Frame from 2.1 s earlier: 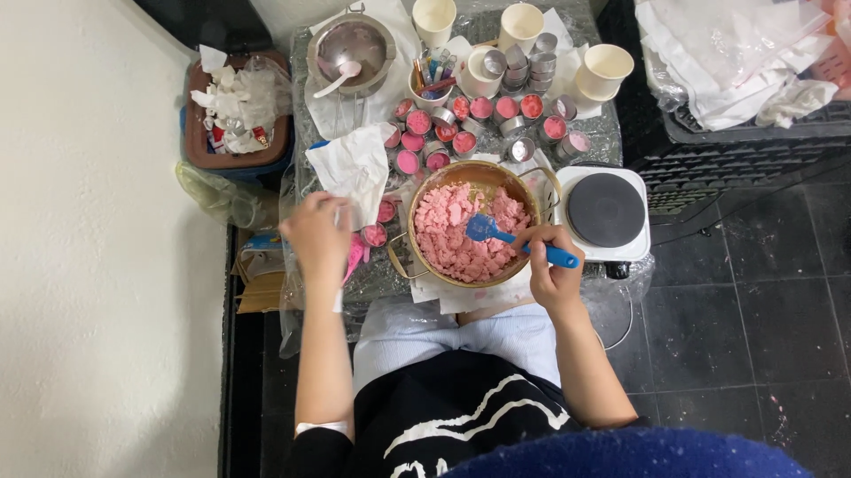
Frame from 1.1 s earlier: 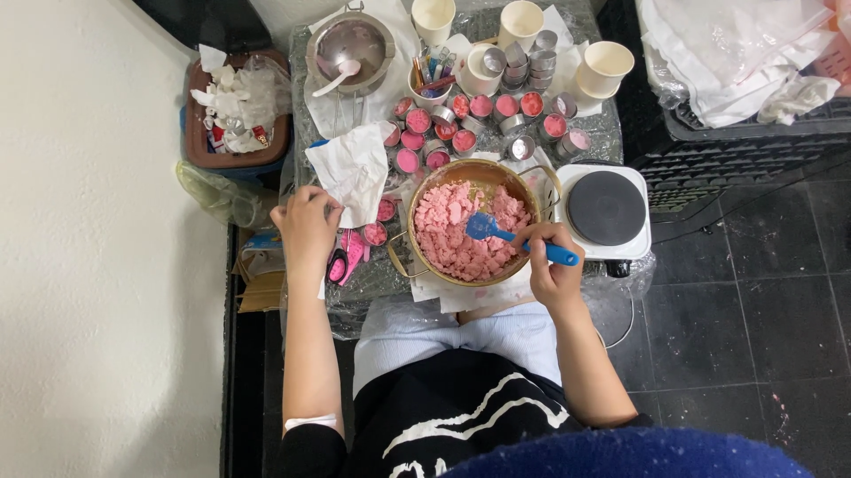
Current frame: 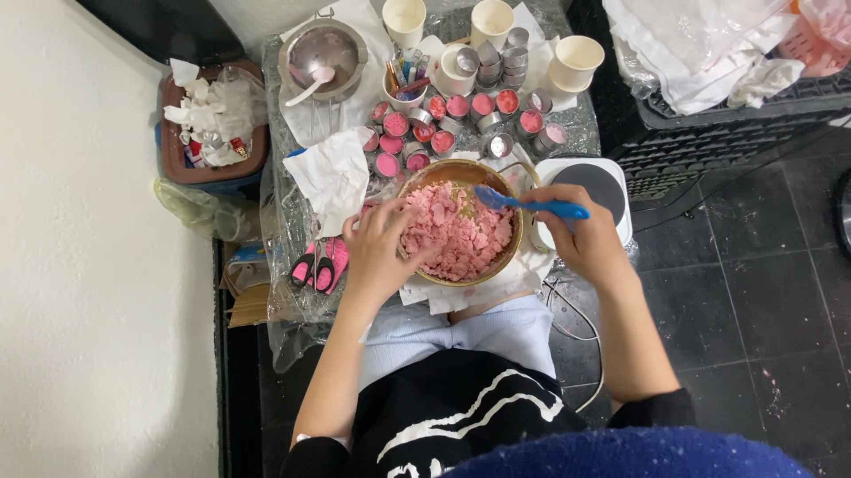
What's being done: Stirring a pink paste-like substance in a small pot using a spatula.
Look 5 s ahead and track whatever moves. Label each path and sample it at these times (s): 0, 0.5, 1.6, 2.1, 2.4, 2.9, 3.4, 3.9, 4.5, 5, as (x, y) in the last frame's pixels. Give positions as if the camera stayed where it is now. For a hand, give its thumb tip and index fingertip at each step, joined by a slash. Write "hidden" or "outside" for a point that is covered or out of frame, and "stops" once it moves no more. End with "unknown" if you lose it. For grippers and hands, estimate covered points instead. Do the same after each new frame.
blue spatula: (531, 204) (546, 224) (485, 233) (452, 246) (510, 259) (451, 223) (474, 191) (519, 178) (508, 204) (488, 221)
left hand: (440, 249)/(420, 216) (442, 288)/(382, 200) (443, 287)/(382, 201) (443, 290)/(382, 202) (445, 286)/(382, 200) (441, 285)/(382, 201) (445, 286)/(381, 202) (444, 290)/(382, 206) stops
right hand: (542, 212)/(543, 195) (560, 205)/(557, 207) (508, 230)/(503, 226) (461, 246)/(461, 236) (520, 259)/(520, 259) (461, 229)/(460, 223) (483, 183)/(486, 181) (533, 169)/(532, 164) (517, 207)/(515, 208) (499, 221)/(498, 223)

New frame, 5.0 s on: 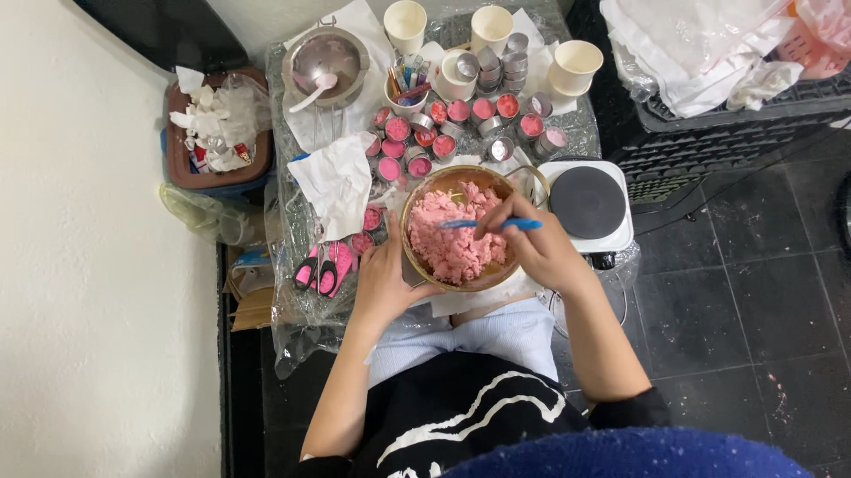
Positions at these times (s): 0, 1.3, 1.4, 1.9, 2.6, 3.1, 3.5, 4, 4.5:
blue spatula: (489, 224) (480, 223) (469, 230) (455, 218) (469, 220) (535, 205) (493, 209) (470, 176) (473, 196)
right hand: (501, 224)/(499, 226) (490, 216)/(485, 227) (475, 216)/(475, 229) (459, 214)/(457, 222) (468, 210)/(472, 216) (528, 196)/(542, 198) (488, 220)/(494, 204) (470, 174)/(469, 172) (474, 191)/(471, 193)

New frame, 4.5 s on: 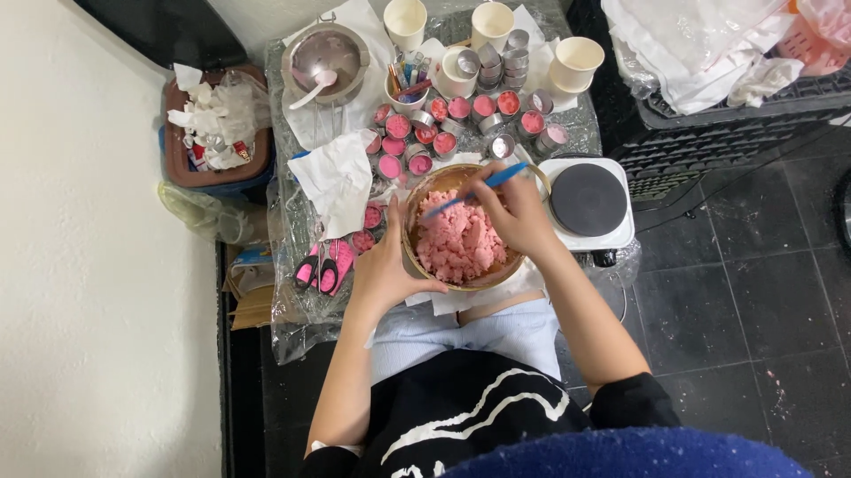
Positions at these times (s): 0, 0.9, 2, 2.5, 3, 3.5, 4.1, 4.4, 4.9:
blue spatula: (475, 190) (459, 183) (488, 177) (558, 196) (541, 211) (546, 235) (519, 242) (526, 235) (491, 223)
right hand: (475, 184)/(472, 187) (459, 183)/(451, 179) (483, 178)/(481, 176) (556, 172)/(552, 192) (557, 189)/(540, 205) (541, 211)/(545, 231) (535, 224)/(522, 236) (544, 215)/(529, 232) (489, 208)/(491, 225)

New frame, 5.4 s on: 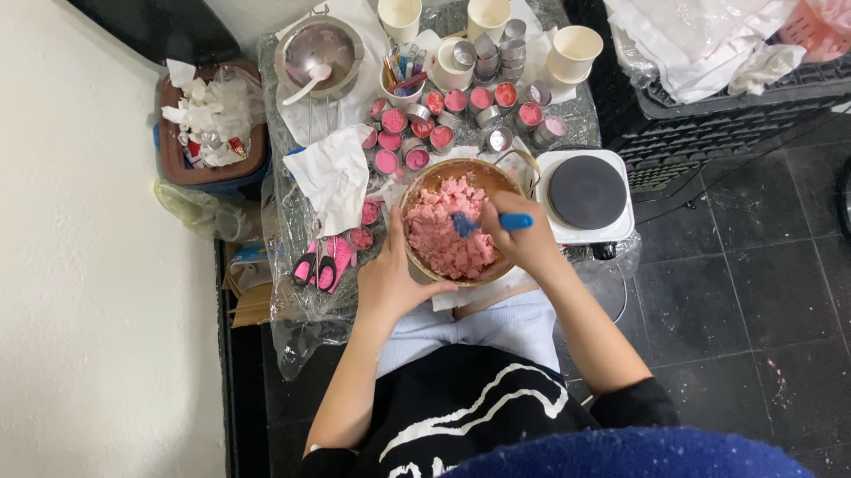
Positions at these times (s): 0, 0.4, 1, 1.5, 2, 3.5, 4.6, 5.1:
blue spatula: (491, 223) (511, 233) (537, 206) (527, 223) (516, 226) (464, 247) (514, 249) (506, 232)
right hand: (486, 205)/(494, 220) (506, 217)/(505, 233) (529, 183)/(534, 200) (542, 202)/(530, 219) (509, 212)/(509, 225) (455, 235)/(462, 241) (520, 231)/(511, 246) (492, 249)/(489, 240)

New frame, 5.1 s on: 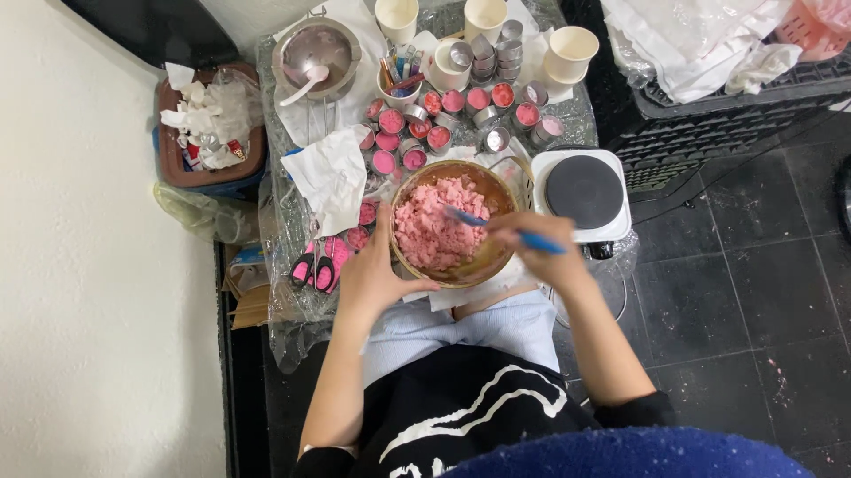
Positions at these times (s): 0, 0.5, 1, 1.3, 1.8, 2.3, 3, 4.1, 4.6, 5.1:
blue spatula: (505, 231) (485, 242) (496, 209) (511, 208) (512, 183) (501, 206) (431, 205) (505, 249) (494, 230) (519, 217)
left hand: (439, 290)/(375, 201) (451, 296)/(387, 200) (449, 294)/(386, 202) (449, 295)/(385, 202) (450, 295)/(386, 200) (450, 297)/(382, 198) (443, 299)/(386, 188) (451, 292)/(387, 197) stops
right hand: (491, 248)/(488, 239) (481, 233)/(485, 241) (485, 198)/(478, 207) (497, 205)/(489, 213) (512, 156)/(503, 185) (485, 200)/(483, 214) (427, 199)/(432, 200) (503, 235)/(500, 248) (483, 225)/(481, 239) (521, 203)/(517, 219)

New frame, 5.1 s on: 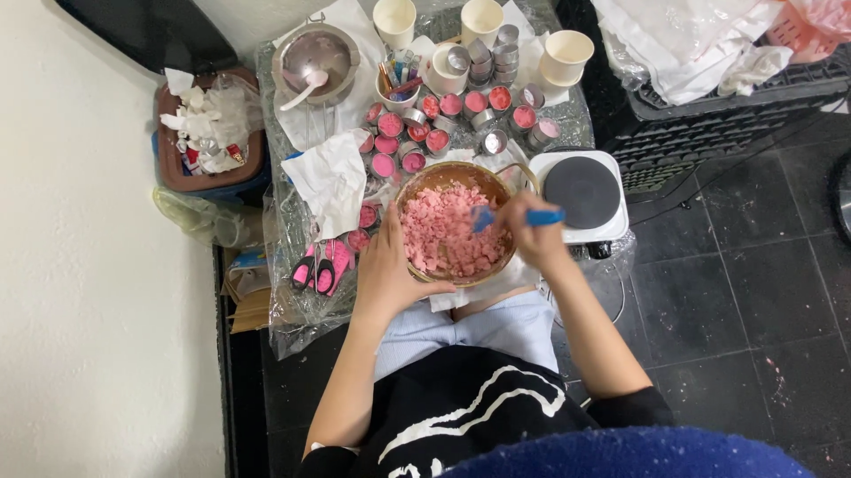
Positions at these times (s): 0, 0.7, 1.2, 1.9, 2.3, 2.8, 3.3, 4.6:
blue spatula: (517, 218) (499, 249) (523, 207) (511, 263) (500, 259) (487, 237) (470, 229) (534, 236)
left hand: (455, 294)/(386, 203) (452, 294)/(385, 201) (454, 293)/(387, 200) (459, 291)/(385, 195) (466, 293)/(385, 204) (463, 294)/(380, 205) (439, 303)/(377, 196) (443, 302)/(388, 197)
right hand: (519, 203)/(515, 219) (499, 235)/(494, 251) (517, 221)/(520, 205) (503, 249)/(507, 262) (495, 243)/(484, 260) (495, 218)/(488, 236) (466, 216)/(469, 228) (517, 230)/(518, 248)

